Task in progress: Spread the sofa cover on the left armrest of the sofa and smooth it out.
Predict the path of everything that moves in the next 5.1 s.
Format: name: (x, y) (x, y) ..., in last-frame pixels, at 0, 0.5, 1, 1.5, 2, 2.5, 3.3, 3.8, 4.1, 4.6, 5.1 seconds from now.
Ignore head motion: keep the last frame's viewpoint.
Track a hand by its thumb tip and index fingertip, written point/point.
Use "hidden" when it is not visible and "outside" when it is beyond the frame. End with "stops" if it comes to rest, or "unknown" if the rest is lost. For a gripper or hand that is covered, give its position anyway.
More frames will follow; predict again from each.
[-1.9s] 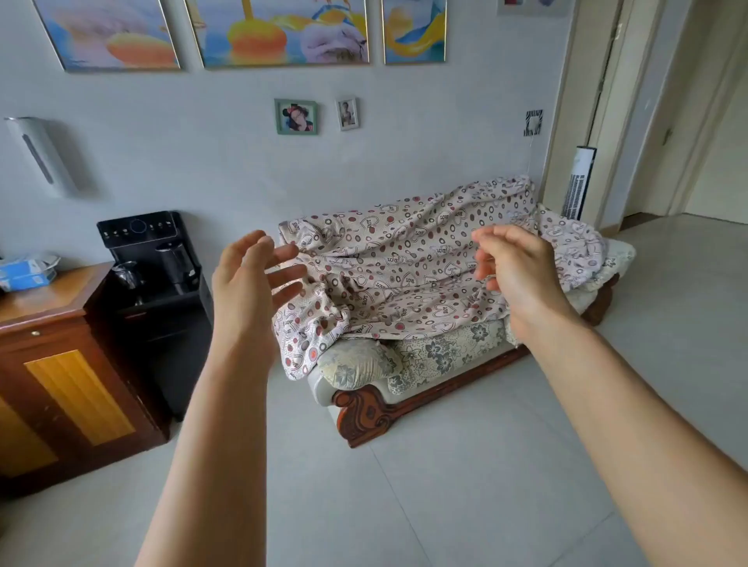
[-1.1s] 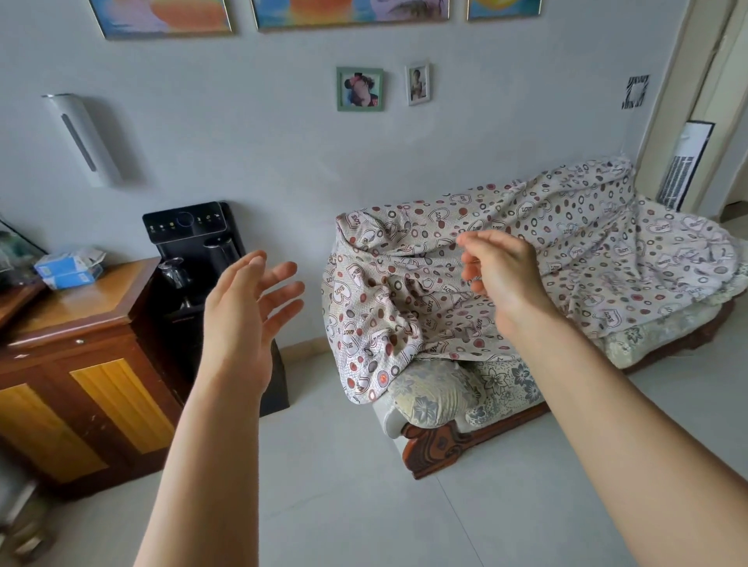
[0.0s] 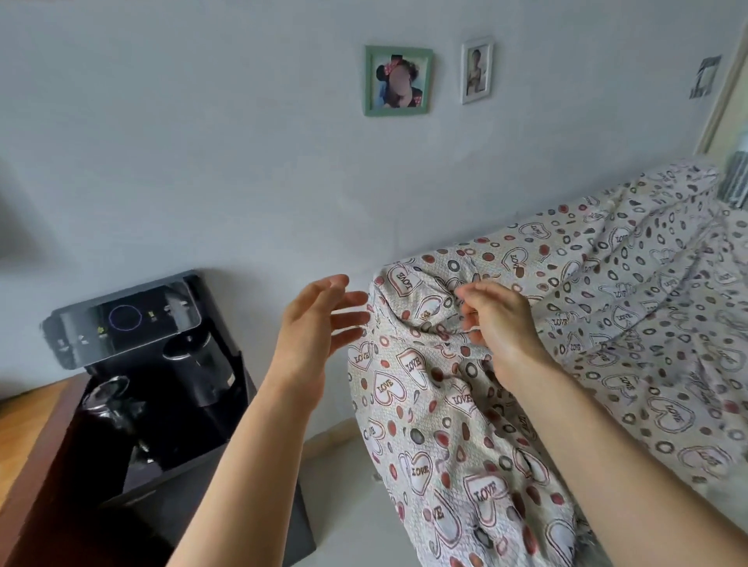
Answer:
heart and dot patterned sofa cover: (561, 345) (561, 345) (561, 345) (560, 354) (551, 345) (528, 343) (539, 363) stops
left hand: (341, 284)/(352, 281) (345, 255)/(353, 255) (396, 254)/(399, 252) (398, 272)/(408, 266) (387, 274)/(388, 266) (364, 272)/(369, 268) (370, 277)/(377, 272) (366, 286)/(369, 281) (362, 292)/(368, 288) (374, 280)/(378, 272) (368, 282)/(369, 282)
right hand: (462, 289)/(456, 292) (426, 265)/(420, 268) (432, 264)/(427, 265) (436, 294)/(452, 284) (413, 261)/(419, 259) (393, 255)/(400, 244) (393, 294)/(400, 286) (379, 291)/(378, 293) (374, 321)/(369, 308) (388, 292)/(392, 286) (368, 298)/(365, 291)

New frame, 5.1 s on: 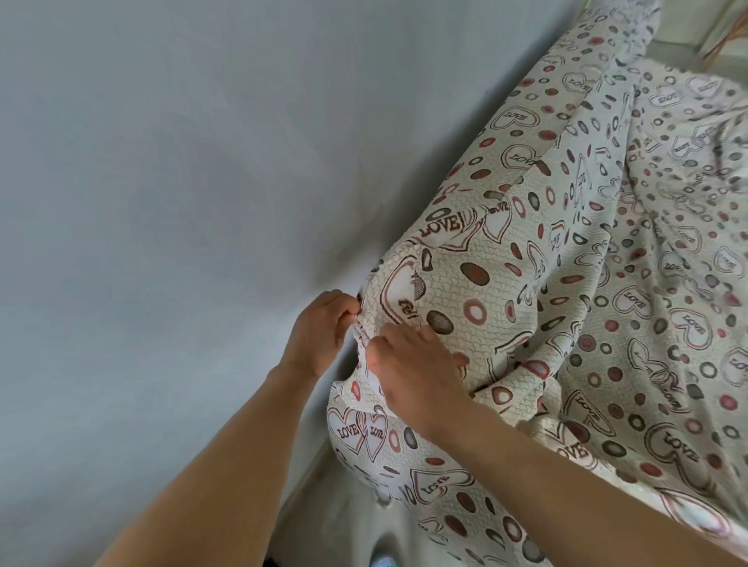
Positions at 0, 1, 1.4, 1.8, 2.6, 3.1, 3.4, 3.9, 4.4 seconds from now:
heart and dot patterned sofa cover: (561, 316) (574, 350) (551, 350) (536, 348) (502, 336) (542, 358) (541, 360) (539, 371) (540, 373)
left hand: (349, 313)/(352, 315) (402, 398)/(410, 389) (384, 412)/(400, 405) (346, 342)/(364, 344) (359, 373)/(364, 376) (386, 403)/(399, 394) (389, 398)/(391, 403) (397, 401)/(398, 397) (436, 446)/(437, 429)
right hand: (394, 375)/(379, 362) (460, 434)/(443, 416) (443, 446)/(434, 426) (381, 420)/(386, 370) (376, 412)/(372, 398) (411, 419)/(405, 429) (419, 428)/(414, 423) (424, 442)/(414, 431) (477, 451)/(479, 416)

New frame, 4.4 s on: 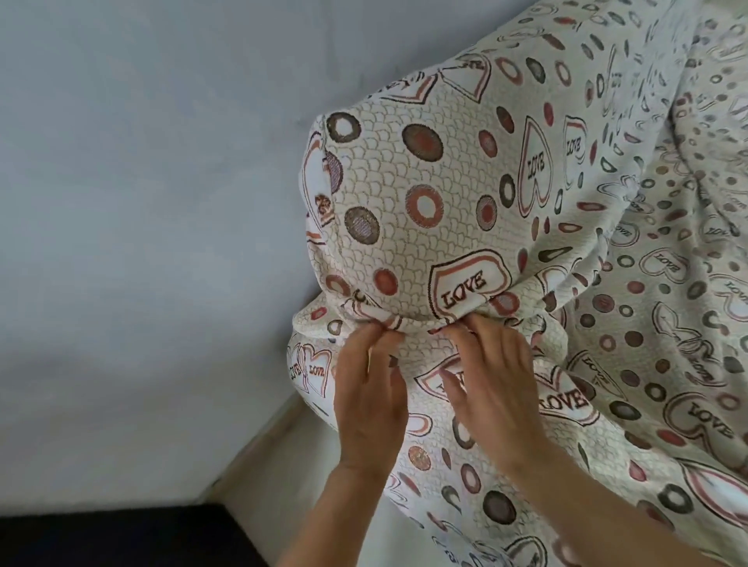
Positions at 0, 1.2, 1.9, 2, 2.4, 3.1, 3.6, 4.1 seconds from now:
heart and dot patterned sofa cover: (538, 275) (488, 328) (450, 328) (455, 329) (443, 330) (427, 335) (424, 333) (460, 338)
left hand: (391, 361)/(393, 337) (362, 387)/(372, 360) (341, 360)/(348, 347) (335, 372)/(348, 349) (285, 379)/(300, 372) (307, 350)/(332, 342) (304, 347)/(323, 343) (334, 346)/(346, 336)
right hand: (445, 376)/(451, 332) (421, 445)/(399, 393) (342, 449)/(346, 380) (341, 455)/(350, 381) (334, 419)/(331, 363) (318, 360)/(308, 350) (336, 379)/(340, 351) (343, 403)/(343, 356)

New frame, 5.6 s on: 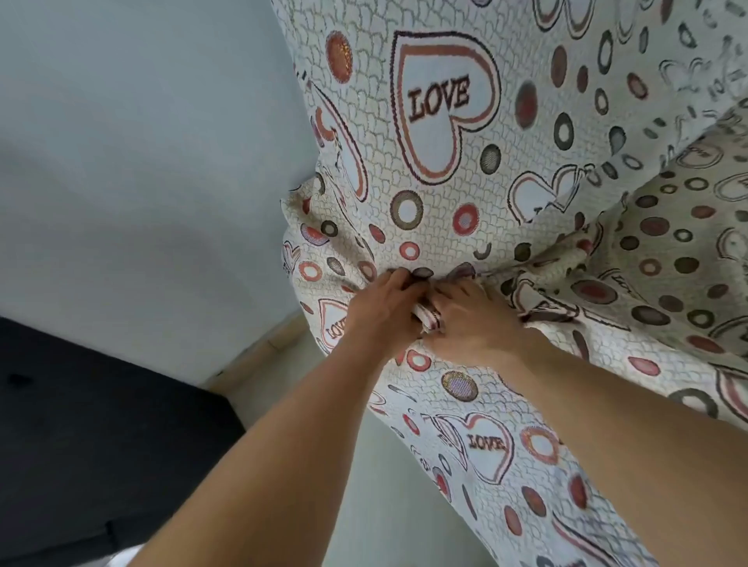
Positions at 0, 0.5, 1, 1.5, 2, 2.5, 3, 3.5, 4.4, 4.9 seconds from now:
heart and dot patterned sofa cover: (526, 246) (574, 236) (686, 286) (747, 315) outside outside outside outside outside outside
left hand: (417, 312)/(430, 278) (444, 365)/(437, 311) (599, 451)/(560, 395) outside (648, 431)/(543, 396) outside outside outside outside outside
right hand: (424, 330)/(425, 287) (443, 356)/(441, 296) (612, 440)/(571, 375) (716, 427)/(662, 405) outside/(736, 435) outside/(744, 494) outside outside outside outside

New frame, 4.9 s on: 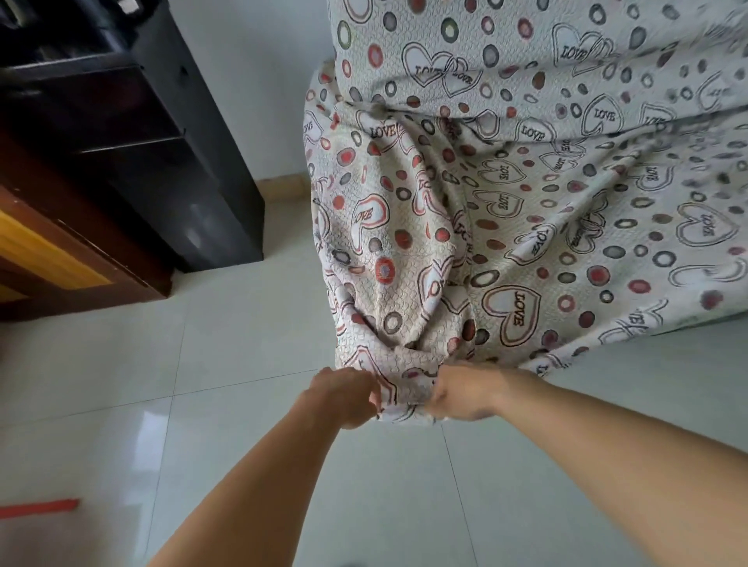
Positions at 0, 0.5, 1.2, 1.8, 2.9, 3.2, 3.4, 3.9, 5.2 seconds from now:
heart and dot patterned sofa cover: (491, 181) (478, 198) (501, 198) (496, 216) (506, 226) (499, 226) (501, 225) (500, 229) (510, 175)
left hand: (377, 398)/(381, 398) (402, 327)/(394, 292) (409, 370)/(406, 367) (378, 328)/(377, 334) (399, 320)/(377, 319) (386, 338)/(385, 347) (387, 352)/(385, 352) (383, 318)/(370, 330) (474, 225)/(462, 205)
right hand: (421, 397)/(454, 401) (457, 310)/(469, 303) (502, 368)/(513, 363) (506, 325)/(508, 324) (533, 331)/(548, 317) (497, 301)/(506, 291) (502, 303)/(504, 292) (531, 314)/(540, 311) (534, 248)/(532, 249)

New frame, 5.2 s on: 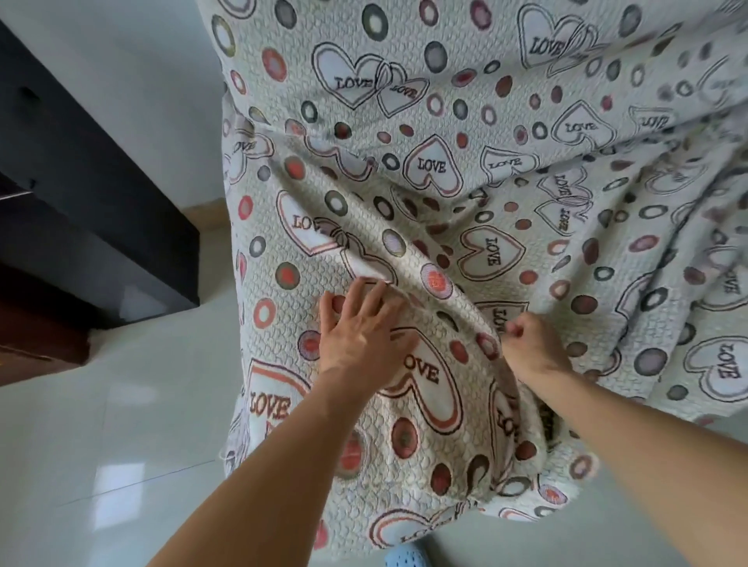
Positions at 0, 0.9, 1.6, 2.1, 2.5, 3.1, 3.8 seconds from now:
heart and dot patterned sofa cover: (467, 240) (443, 175) (415, 204) (410, 187) (414, 205) (409, 281) (402, 374)
left hand: (419, 327)/(404, 287) (411, 234)/(390, 211) (429, 246)/(415, 217) (421, 246)/(410, 216) (401, 299)/(392, 250) (339, 482)/(339, 389) (260, 493)/(258, 478)
right hand: (507, 334)/(504, 335) (442, 208)/(434, 207) (421, 185)/(424, 180) (396, 201)/(399, 203) (395, 231)/(403, 224) (373, 351)/(397, 331) (389, 439)/(388, 404)

